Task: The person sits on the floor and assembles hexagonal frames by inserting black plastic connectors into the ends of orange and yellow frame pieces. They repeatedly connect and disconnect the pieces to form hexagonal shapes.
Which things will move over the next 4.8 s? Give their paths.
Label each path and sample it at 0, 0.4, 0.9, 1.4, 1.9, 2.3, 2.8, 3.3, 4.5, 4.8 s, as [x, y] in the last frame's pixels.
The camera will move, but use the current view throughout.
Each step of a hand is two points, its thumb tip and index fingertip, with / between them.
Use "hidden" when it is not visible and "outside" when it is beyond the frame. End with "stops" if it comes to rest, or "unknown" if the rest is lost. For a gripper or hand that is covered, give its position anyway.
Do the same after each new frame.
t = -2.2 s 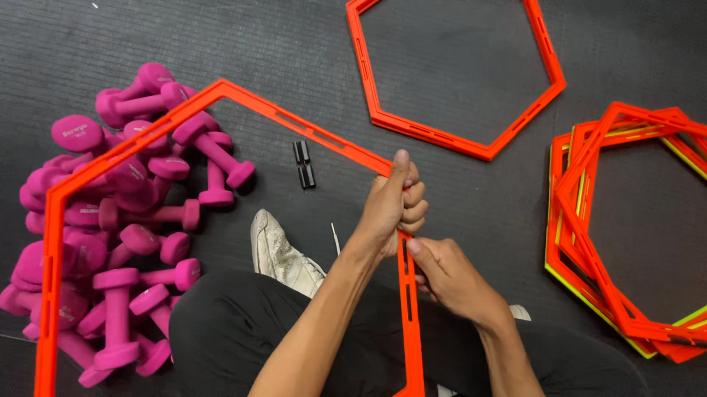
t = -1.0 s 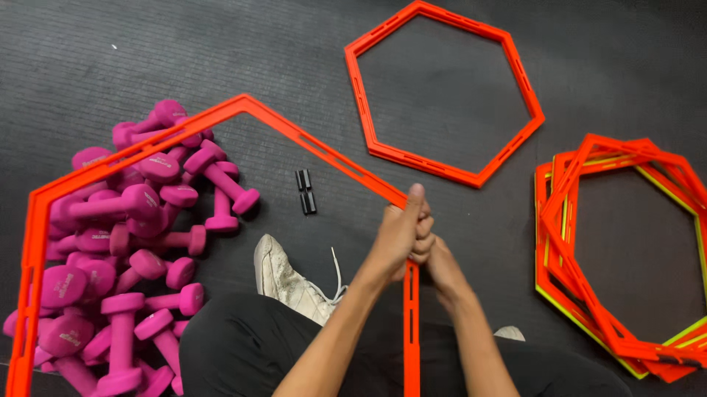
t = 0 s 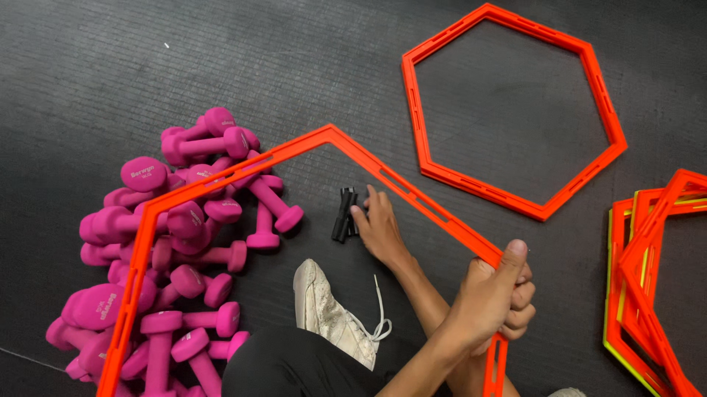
orange hexagonal frame: [309, 320] [242, 324] [259, 311] [430, 233] [563, 134] [511, 84] [515, 100] [517, 102] [519, 104] [523, 106]
left hand: [517, 237]/[515, 280] [556, 268]/[537, 311] [536, 223]/[525, 259] [483, 244]/[470, 213] [388, 176]/[369, 174] [406, 126]/[396, 123] [420, 125]/[404, 112] [426, 130]/[409, 121] [428, 131]/[409, 123] [435, 147]/[415, 127]
right hand: [355, 208]/[368, 185] [476, 229]/[454, 226] [480, 339]/[465, 331] [619, 323]/[601, 314] [705, 214]/[692, 208] [557, 188]/[574, 180] [556, 185]/[569, 186] [552, 184]/[563, 188] [552, 190]/[572, 190] [555, 196]/[571, 190]

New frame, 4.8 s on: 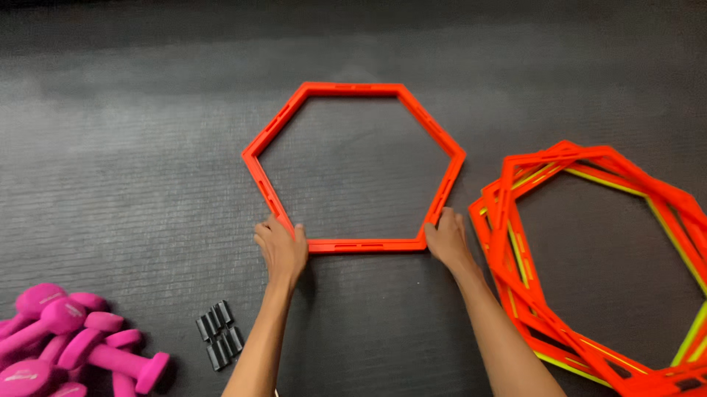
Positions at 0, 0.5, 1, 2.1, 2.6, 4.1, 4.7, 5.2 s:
clipped pair of orange hexagonal frames: [611, 265] [612, 250] [612, 251] [312, 247] [302, 209] [325, 206] [352, 220] [297, 230]
left hand: [299, 228]/[274, 218] [333, 314]/[338, 305] [348, 366]/[358, 358] [192, 321]/[217, 333] [133, 333]/[186, 325] [357, 380]/[369, 375] [333, 295]/[333, 305] [344, 327]/[348, 326]
right hand: [428, 226]/[442, 212] [480, 259]/[501, 249] [498, 244]/[508, 249] [423, 301]/[454, 279] [446, 273]/[446, 281] outside/[323, 394] outside/[324, 356] [340, 311]/[344, 312]

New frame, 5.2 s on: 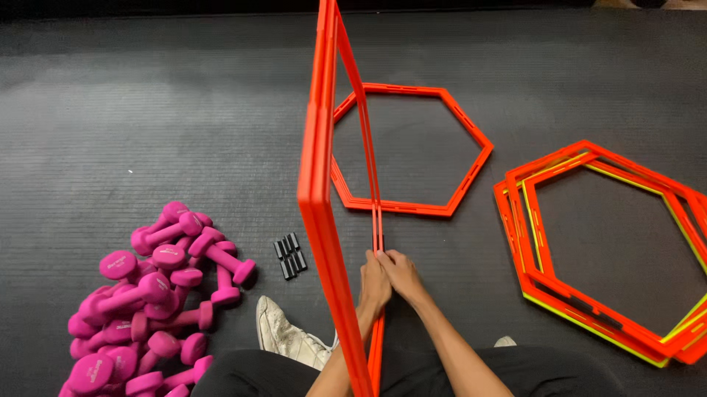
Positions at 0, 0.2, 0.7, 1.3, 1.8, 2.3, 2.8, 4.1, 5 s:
clipped pair of orange hexagonal frames: [345, 198] [363, 197] [354, 223] [388, 255] [386, 251] [383, 231] [381, 233] [377, 146] [360, 170]
left hand: [380, 256]/[382, 260] [378, 259]/[369, 256] [382, 254]/[387, 266] [382, 252]/[390, 260] [390, 246]/[390, 254] [394, 229]/[397, 237] [364, 230]/[386, 243] [347, 283]/[343, 308] [383, 179]/[416, 181]
right hand: [376, 252]/[379, 258] [378, 247]/[377, 256] [390, 243]/[383, 258] [396, 243]/[386, 253] [393, 233]/[385, 244] [435, 386]/outside [368, 248]/[364, 234] [370, 256]/[388, 252] [395, 244]/[399, 216]

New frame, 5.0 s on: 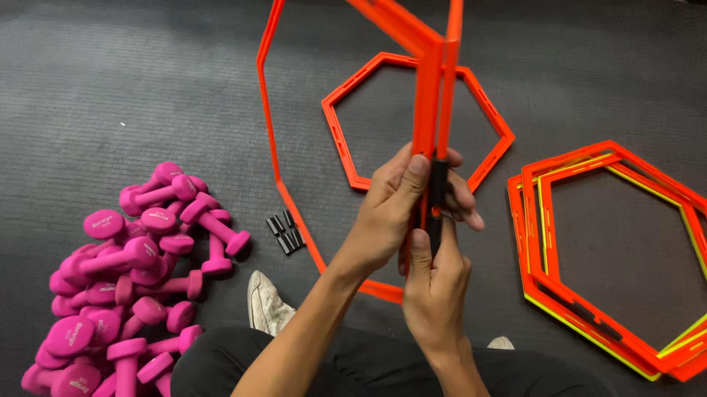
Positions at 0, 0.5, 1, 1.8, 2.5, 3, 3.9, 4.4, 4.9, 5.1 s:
clipped pair of orange hexagonal frames: [392, 143] [419, 127] [396, 117] [328, 129] [330, 174] [318, 178] [366, 188] [370, 190] [379, 192] [385, 192]
left hand: [423, 157]/[458, 163] [432, 171]/[467, 186] [417, 191]/[423, 165] [236, 262]/[313, 249] [293, 222]/[320, 210] [306, 217]/[315, 214] [306, 228]/[306, 229] [322, 233]/[317, 235] [317, 240]/[311, 246] [328, 238]/[317, 240]
right hand: [421, 232]/[425, 201] [430, 240]/[450, 206] [407, 253]/[413, 235] [362, 279]/[361, 246] [367, 251]/[362, 237] [343, 248]/[343, 247] [335, 262]/[347, 256] [342, 260]/[353, 254] [342, 260]/[353, 258] [349, 260]/[359, 258]

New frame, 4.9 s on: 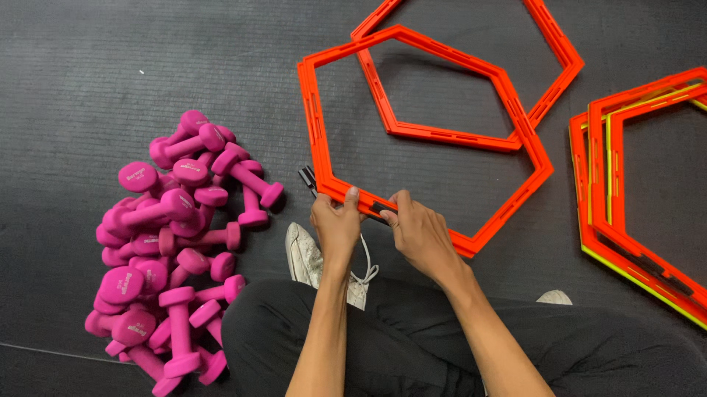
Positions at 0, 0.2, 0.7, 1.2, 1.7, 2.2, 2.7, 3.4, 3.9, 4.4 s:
clipped pair of orange hexagonal frames: [422, 137] [429, 137] [426, 142] [446, 133] [451, 130] [452, 143] [454, 139] [445, 145] [452, 139] [480, 131]
left hand: [353, 192]/[347, 198] [365, 189]/[352, 191] [360, 195]/[348, 193] [387, 211]/[370, 194] [384, 209]/[373, 190] [385, 213]/[369, 199] [373, 198]/[367, 186] [341, 193]/[352, 191] [334, 186]/[346, 183] [355, 191]/[363, 186]
right hand: [382, 213]/[393, 210] [389, 212]/[399, 209] [384, 214]/[393, 213] [392, 207]/[401, 209] [394, 204]/[399, 213] [394, 210]/[398, 215] [391, 210]/[391, 212] [541, 204]/[579, 204] [511, 177]/[499, 179] [505, 185]/[502, 223]

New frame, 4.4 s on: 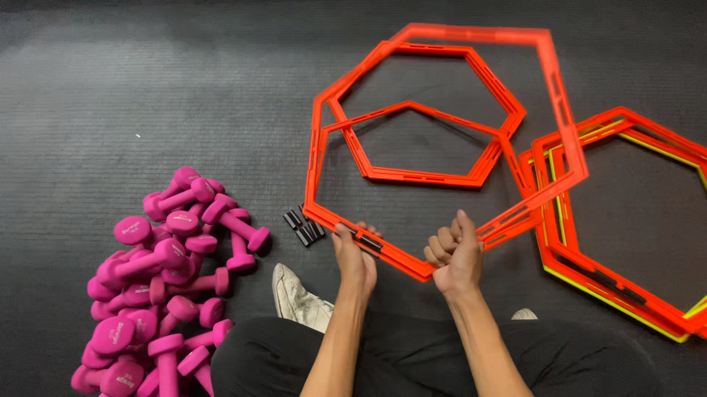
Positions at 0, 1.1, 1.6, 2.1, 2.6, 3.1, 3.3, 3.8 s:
clipped pair of orange hexagonal frames: [436, 165] [367, 227] [376, 232] [377, 225] [380, 179] [446, 61] [460, 55] [405, 128]
left hand: [335, 225]/[343, 220] [358, 207]/[357, 215] [367, 214]/[367, 214] [367, 212]/[370, 203] [387, 208]/[406, 201] [446, 275]/[445, 274] [467, 339]/[450, 347] [362, 232]/[374, 187]
right hand: [461, 209]/[462, 242] [374, 298]/[399, 306] [395, 361]/[368, 322] [369, 225]/[376, 231] [411, 166]/[410, 186] [529, 73]/[552, 125] [498, 116]/[516, 152] [371, 247]/[386, 230]

